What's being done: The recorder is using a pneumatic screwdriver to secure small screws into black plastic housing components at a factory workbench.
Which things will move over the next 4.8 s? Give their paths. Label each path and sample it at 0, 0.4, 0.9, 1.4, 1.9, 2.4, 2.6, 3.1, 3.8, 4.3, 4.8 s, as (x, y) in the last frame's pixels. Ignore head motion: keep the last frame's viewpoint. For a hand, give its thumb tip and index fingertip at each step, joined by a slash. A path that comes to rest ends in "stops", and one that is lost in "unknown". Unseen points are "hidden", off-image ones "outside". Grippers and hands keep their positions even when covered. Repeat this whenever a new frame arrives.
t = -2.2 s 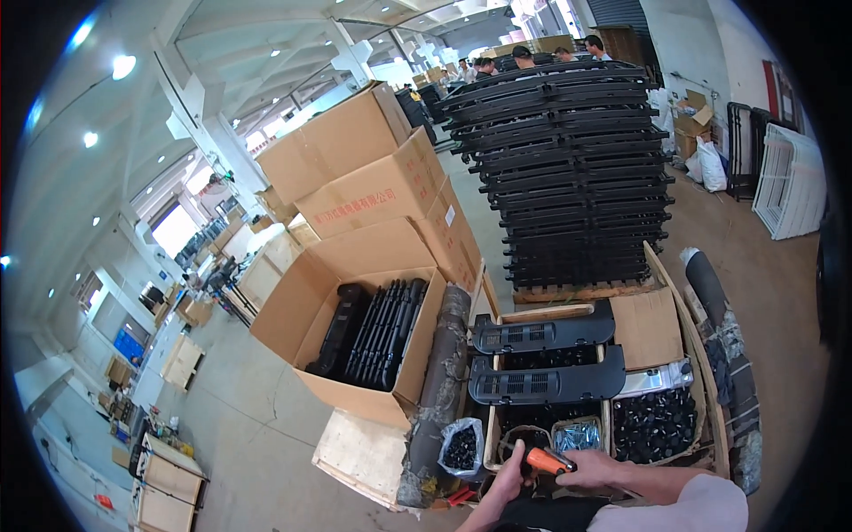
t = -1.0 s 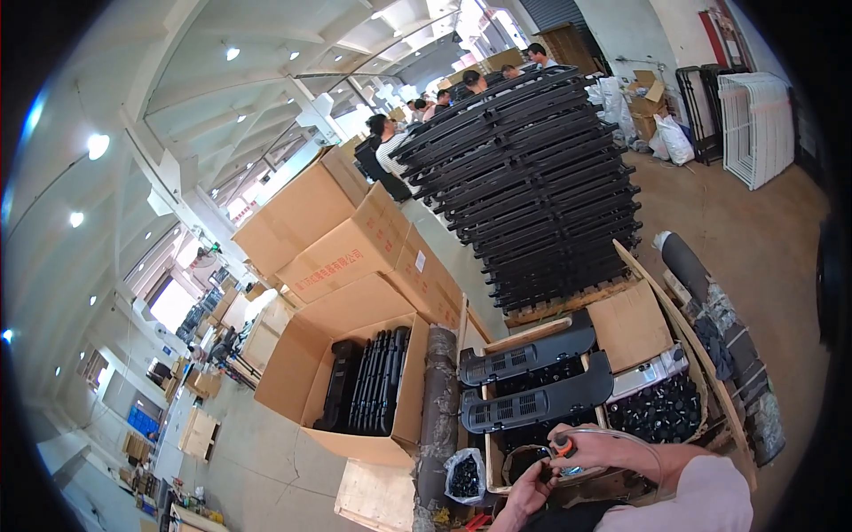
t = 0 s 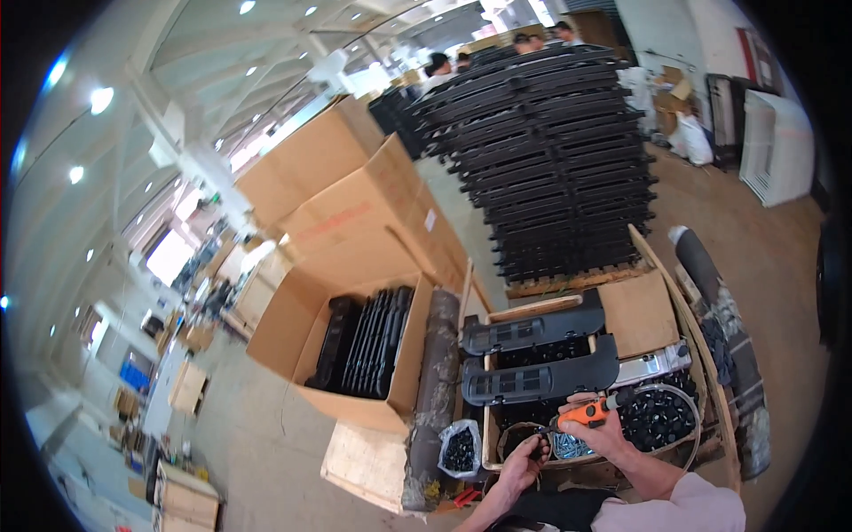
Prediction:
orange pneumatic screwdriver: (586, 415) (592, 410) (588, 406) (590, 403) (582, 411) (590, 410) (590, 412) (610, 399) (629, 398) (634, 395) (627, 411)
handful of small black screws: (537, 451) (546, 439) (547, 435) (547, 437) (535, 449) (541, 442) (544, 440) (564, 434) (585, 422) (558, 434) (566, 438)
left hand: (535, 438)/(542, 434) (537, 424)/(548, 427) (538, 421)/(548, 422) (537, 422)/(547, 422) (529, 430)/(541, 429) (534, 426)/(546, 427) (537, 423)/(549, 425) (557, 417)/(568, 416) (584, 407)/(590, 409) (555, 420)/(564, 421) (568, 423)/(574, 430)
right hand: (568, 427)/(575, 402) (579, 418)/(580, 393) (573, 413)/(574, 390) (573, 411)/(574, 390) (570, 419)/(576, 395) (576, 418)/(582, 395) (573, 421)/(580, 396) (592, 406)/(603, 380) (609, 407)/(619, 382) (616, 403)/(626, 378) (609, 419)/(617, 399)

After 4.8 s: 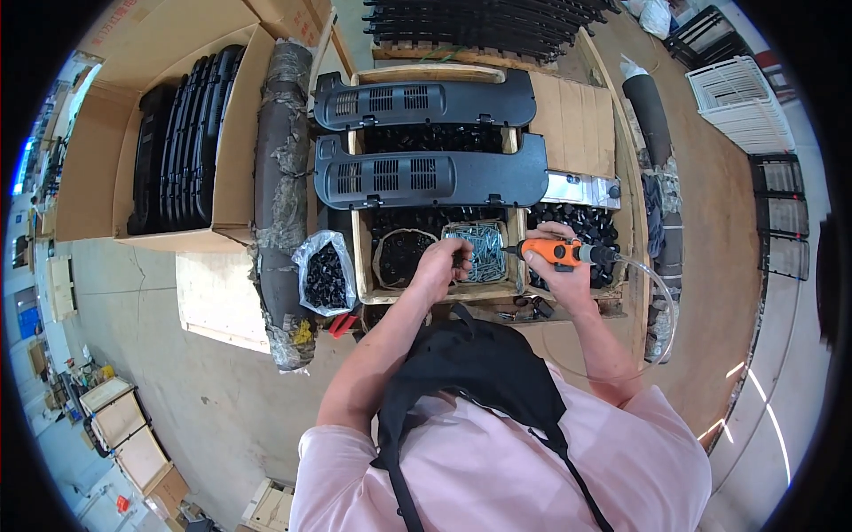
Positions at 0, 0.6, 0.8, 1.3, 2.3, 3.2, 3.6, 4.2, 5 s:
orange pneumatic screwdriver: (555, 251) (574, 268) (574, 267) (570, 260) (574, 245) (562, 212) (550, 203) (572, 208) (591, 261)
handful of small black screws: (459, 259) (459, 260) (459, 261) (459, 261) (480, 251) hidden hidden hidden hidden
left hand: (462, 239)/(469, 249) (476, 261)/(468, 254) (473, 259)/(463, 253) (465, 237)/(466, 247) (486, 225)/(496, 229) (486, 201)/(485, 218) (487, 200)/(485, 219) (485, 203)/(484, 220) (484, 243)/(477, 241)
right hand: (531, 256)/(542, 230) (550, 268)/(564, 242) (551, 268)/(564, 242) (548, 261)/(561, 233) (551, 246)/(565, 218) (538, 212)/(553, 185) (523, 208)/(532, 184) (543, 213)/(556, 178) (565, 261)/(580, 231)

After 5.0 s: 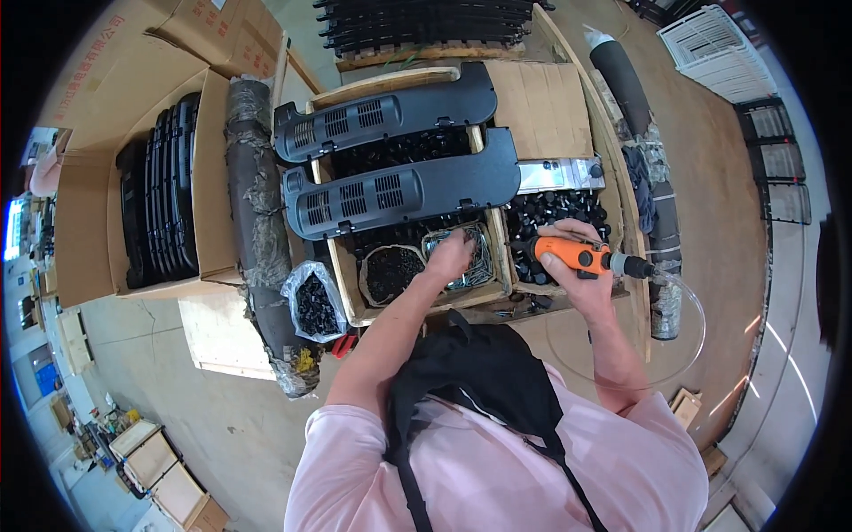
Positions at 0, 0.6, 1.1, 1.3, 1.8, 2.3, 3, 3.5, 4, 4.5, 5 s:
orange pneumatic screwdriver: (574, 255) (518, 240) (501, 243) (510, 244) (525, 235) (520, 212) (493, 201) (559, 234) (573, 246) (586, 256) (555, 251)
handful of small black screws: hidden (430, 263) (434, 256) (441, 254) (460, 251) hidden hidden hidden hidden hidden hidden
left hand: (471, 245)/(464, 243) (430, 240)/(437, 238) (421, 232)/(434, 231) (427, 230)/(443, 230) (445, 226)/(461, 225) (443, 206)/(454, 219) (442, 205)/(452, 218) (465, 242)/(464, 242) (477, 258)/(473, 251) (467, 241)/(467, 241) (453, 246)/(455, 242)
right hand: (546, 260)/(559, 226) (489, 250)/(499, 212) (472, 254)/(483, 213) (480, 252)/(491, 212) (496, 241)/(509, 203) (492, 220)/(504, 185) (469, 212)/(473, 185) (529, 241)/(542, 202) unknown

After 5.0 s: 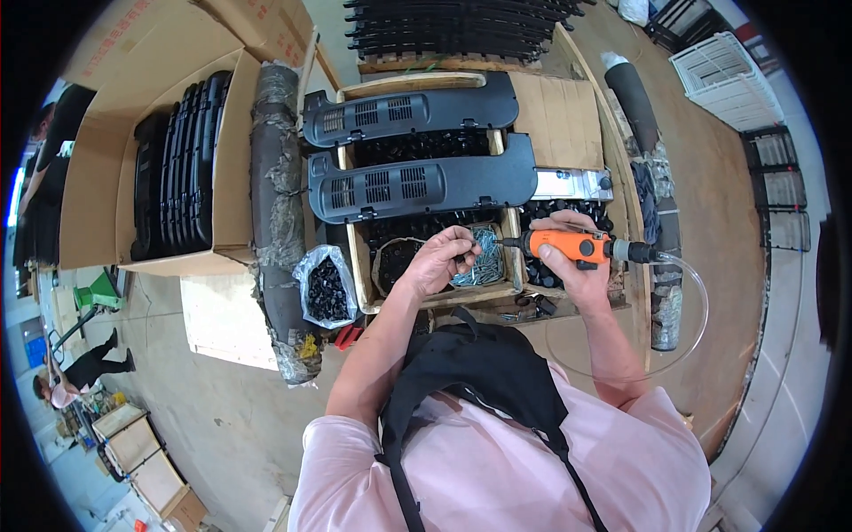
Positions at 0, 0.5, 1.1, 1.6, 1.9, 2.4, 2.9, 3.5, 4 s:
orange pneumatic screwdriver: (570, 246) (523, 237) (486, 234) (458, 229) (432, 201) (411, 202) (394, 203) (434, 197) (430, 201)
handful of small black screws: hidden (438, 257) (420, 257) (415, 253) (404, 249) hidden hidden (409, 249) (396, 245)
left hand: (469, 241)/(471, 238) (434, 235)/(444, 234) (412, 239)/(423, 231) (401, 233)/(417, 228) (382, 226)/(410, 226) (376, 205)/(405, 219) (378, 205)/(405, 216) (397, 231)/(408, 224) (377, 226)/(396, 218)
right hand: (546, 249)/(557, 217) (497, 247)/(505, 207) (460, 246)/(468, 204) (433, 244)/(435, 201) (407, 217)/(407, 179) (390, 215)/(388, 183) (382, 222)/(374, 191) (411, 213)/(409, 174) (410, 218)/(407, 181)

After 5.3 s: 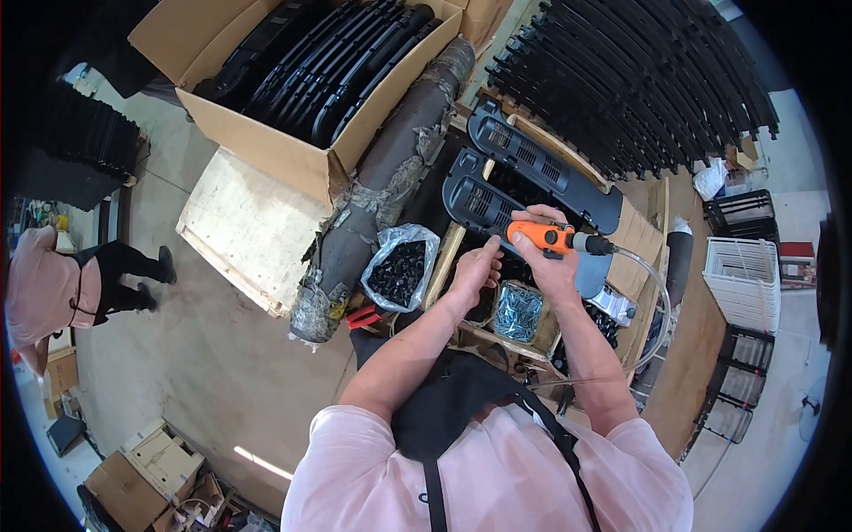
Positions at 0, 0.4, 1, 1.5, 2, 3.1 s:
orange pneumatic screwdriver: (543, 237) (521, 235) (569, 236) (617, 270) (643, 275) (637, 271)
handful of small black screws: hidden hidden hidden (515, 286) (553, 258) (560, 251)
left hand: (494, 239)/(501, 256) (495, 238)/(500, 259) (487, 239)/(491, 260) (522, 264)/(529, 274) (562, 240)/(566, 249) (566, 225)/(572, 234)
right hand: (516, 237)/(531, 210) (498, 240)/(505, 217) (542, 236)/(556, 207) (603, 264)/(618, 246) (633, 269)/(644, 254) (629, 263)/(639, 251)

